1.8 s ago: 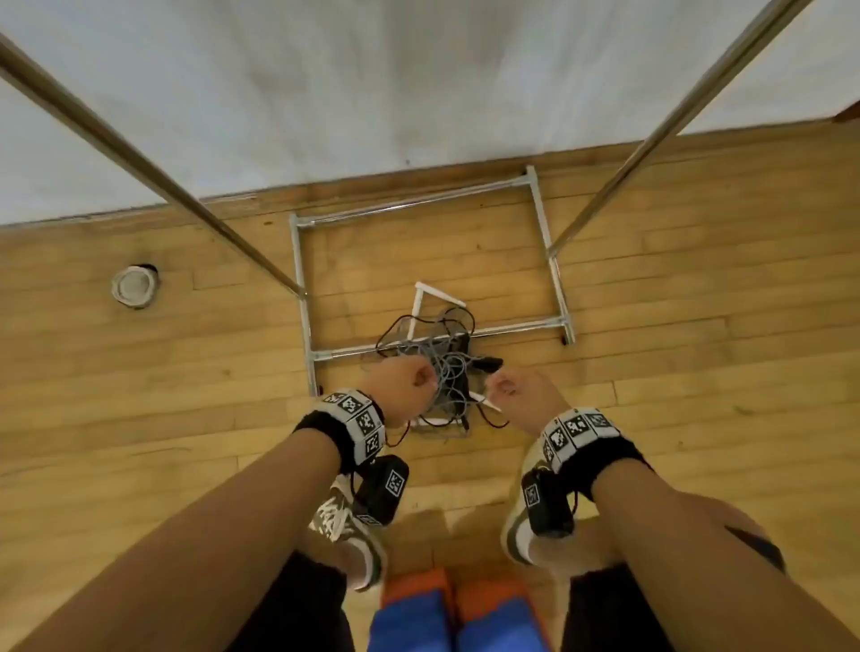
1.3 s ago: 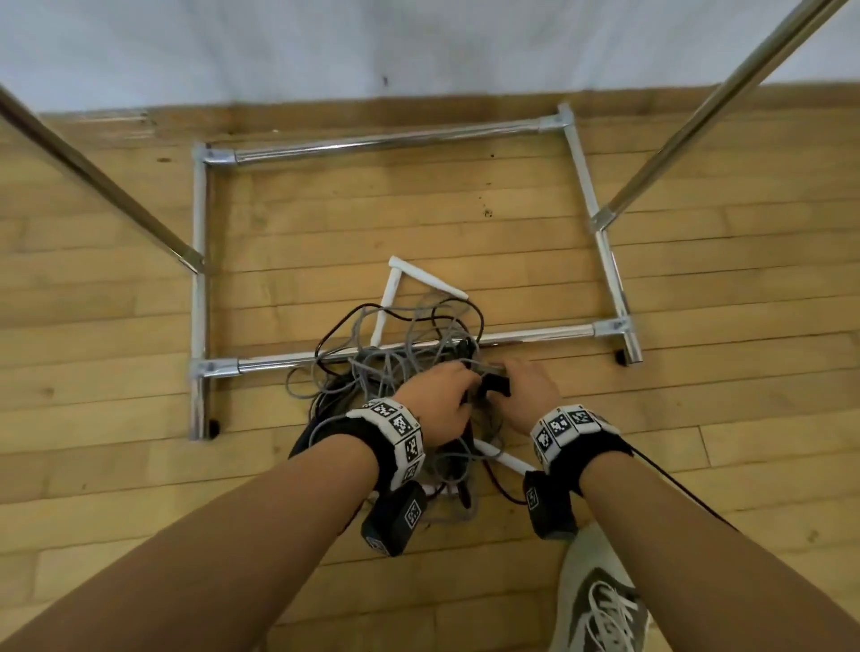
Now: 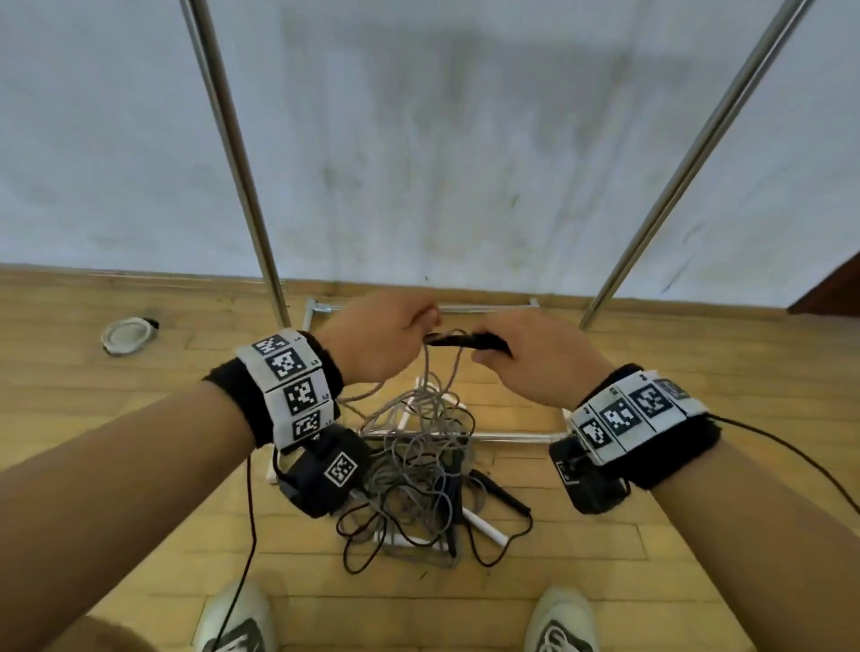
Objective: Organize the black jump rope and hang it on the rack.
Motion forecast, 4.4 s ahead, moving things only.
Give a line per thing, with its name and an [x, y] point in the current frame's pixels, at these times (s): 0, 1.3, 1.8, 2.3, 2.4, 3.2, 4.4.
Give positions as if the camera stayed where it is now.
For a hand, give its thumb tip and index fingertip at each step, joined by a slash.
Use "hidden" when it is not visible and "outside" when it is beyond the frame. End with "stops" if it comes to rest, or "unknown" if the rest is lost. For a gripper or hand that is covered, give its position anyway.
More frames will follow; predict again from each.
jump rope with black handles and grey cord: [473, 341] [441, 251] [554, 194] [516, 235] [475, 259] [541, 217] [513, 245]
left hand: [434, 312]/[432, 330] [415, 285]/[418, 288] [364, 336]/[359, 358] [361, 308]/[359, 336] [387, 311]/[382, 337] [372, 337]/[365, 361] [391, 349]/[386, 368]
right hand: [470, 348]/[472, 347] [434, 266]/[429, 257] [544, 207]/[542, 203] [498, 263]/[495, 251] [460, 281]/[456, 271] [507, 243]/[510, 258] [480, 267]/[485, 284]

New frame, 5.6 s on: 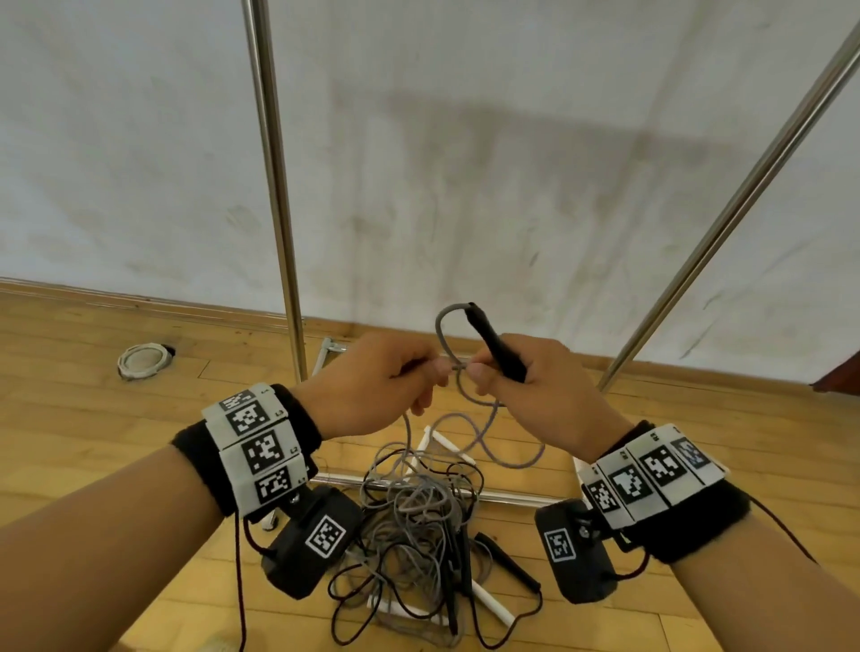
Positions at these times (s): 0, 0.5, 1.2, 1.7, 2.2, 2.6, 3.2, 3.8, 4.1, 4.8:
jump rope with black handles and grey cord: [494, 344] [629, 269] [597, 290] [629, 268] [543, 339] [486, 342] [588, 299] [494, 353] [568, 311] [486, 345]
left hand: [446, 363]/[442, 387] [401, 434]/[394, 447] [473, 427]/[463, 421] [461, 413]/[451, 436] [445, 395]/[438, 421] [449, 362]/[431, 390] [368, 364]/[371, 394] [393, 367]/[386, 385] [364, 378]/[354, 405] [440, 401]/[441, 426]
right hand: [470, 365]/[472, 373] [578, 287]/[572, 299] [549, 305]/[541, 315] [581, 280]/[571, 292] [527, 369]/[515, 351] [462, 358]/[466, 364] [565, 316]/[557, 316] [468, 382]/[476, 386] [536, 325]/[540, 340] [461, 394]/[453, 348]

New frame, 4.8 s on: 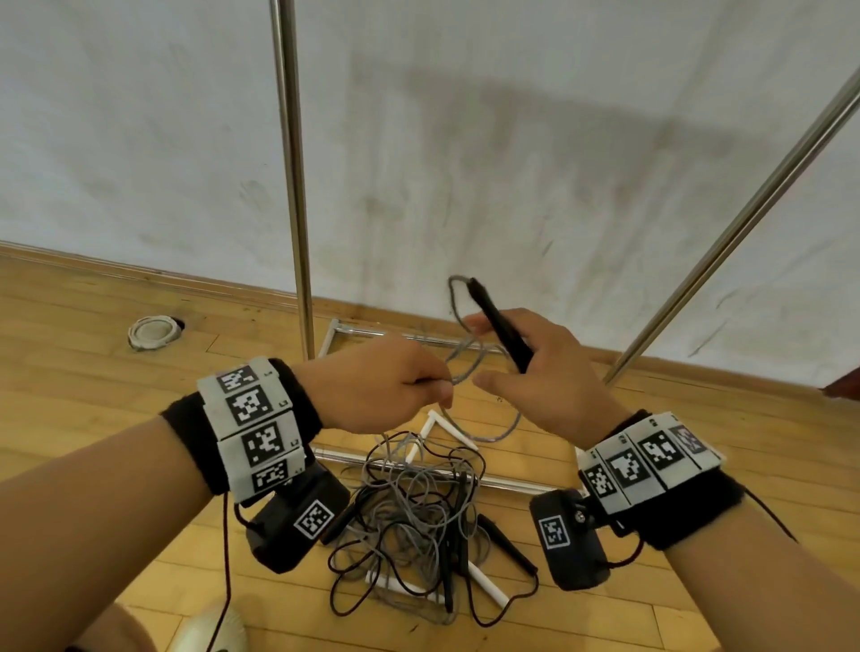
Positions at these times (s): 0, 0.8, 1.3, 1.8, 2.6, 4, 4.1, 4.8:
jump rope with black handles and grey cord: [500, 325] [565, 308] [494, 333] [543, 286] [473, 343] [482, 346] [479, 341] [550, 297]
left hand: [450, 380]/[450, 405] [386, 362]/[380, 384] [458, 347]/[453, 374] [408, 365]/[406, 388] [447, 355]/[437, 383] [442, 359]/[440, 386] [443, 357]/[439, 387] [380, 372]/[379, 387]
right hand: [472, 374]/[466, 327] [538, 326]/[542, 336] [468, 353]/[460, 359] [510, 305]/[512, 310] [454, 363]/[455, 360] [464, 367]/[459, 370] [459, 362]/[460, 375] [525, 313]/[530, 330]

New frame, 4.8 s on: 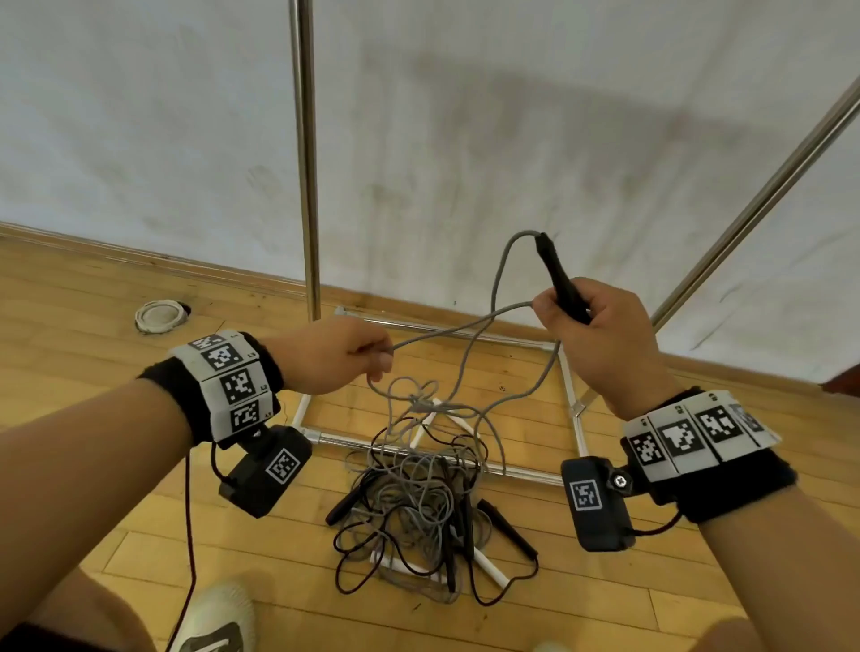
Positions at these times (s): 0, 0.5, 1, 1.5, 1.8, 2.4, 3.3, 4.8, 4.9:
jump rope with black handles and grey cord: [562, 281] [478, 325] [599, 256] [507, 316] [489, 304] [577, 265] [566, 256] [523, 305] [490, 333]
left hand: [393, 353]/[391, 368] [449, 326]/[445, 345] [381, 371]/[370, 400] [433, 348]/[422, 379] [443, 340]/[426, 372] [402, 356]/[397, 383] [424, 382]/[426, 397] [430, 368]/[428, 390] [443, 363]/[445, 385]
right hand: [537, 296]/[542, 313] [459, 345]/[464, 361] [565, 270]/[561, 290] [486, 336]/[480, 334] [467, 324]/[475, 340] [550, 292]/[546, 284] [533, 271]/[524, 283] [504, 334]/[500, 305] [468, 358]/[470, 339]

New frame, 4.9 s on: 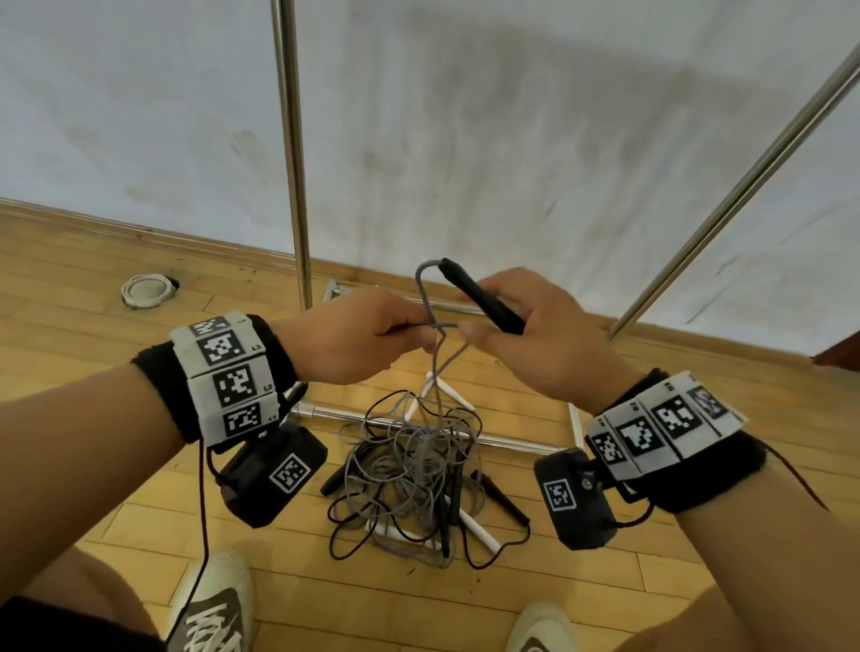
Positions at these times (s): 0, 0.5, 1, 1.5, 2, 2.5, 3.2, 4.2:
jump rope with black handles and grey cord: [482, 297] [515, 241] [543, 241] [447, 360] [429, 367] [502, 238] [470, 213] [457, 201]
left hand: [433, 328]/[436, 352] [393, 382]/[391, 385] [401, 345]/[394, 333] [453, 316]/[444, 298] [455, 318]/[446, 295] [482, 281]/[482, 289] [446, 240]/[450, 257] [439, 235]/[445, 256]
right hand: [460, 323]/[461, 304] [473, 268]/[476, 284] [537, 244]/[526, 259] [443, 340]/[435, 325] [427, 357]/[422, 337] [515, 222]/[510, 216] [527, 227]/[518, 264] [476, 268]/[468, 268]

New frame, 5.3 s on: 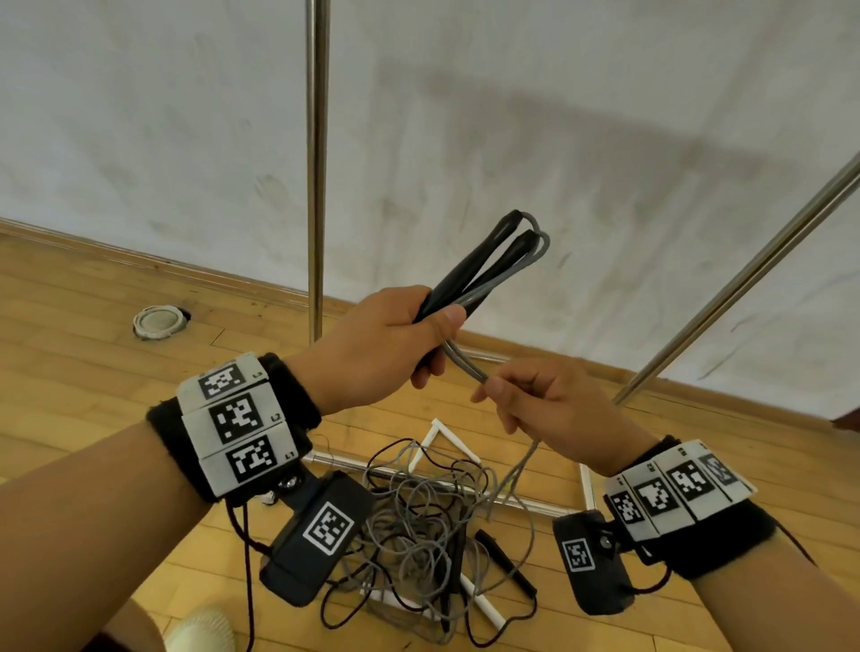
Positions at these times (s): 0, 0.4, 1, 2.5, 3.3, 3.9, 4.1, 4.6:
jump rope with black handles and grey cord: [473, 276] [500, 388] [459, 428] [500, 351] [486, 479] [465, 369] [480, 345] [493, 334]
left hand: [460, 306]/[451, 336] [478, 404]/[462, 424] [449, 442]/[429, 445] [468, 380]/[466, 394] [453, 488]/[429, 493] [447, 391]/[438, 404] [459, 368]/[451, 383] [460, 363]/[443, 384]
right hand: [486, 378]/[473, 401] [490, 424]/[505, 447] [458, 392]/[470, 440] [474, 423]/[454, 428] [470, 417]/[483, 443] [478, 399]/[468, 393] [469, 375]/[465, 404] [482, 373]/[469, 395]

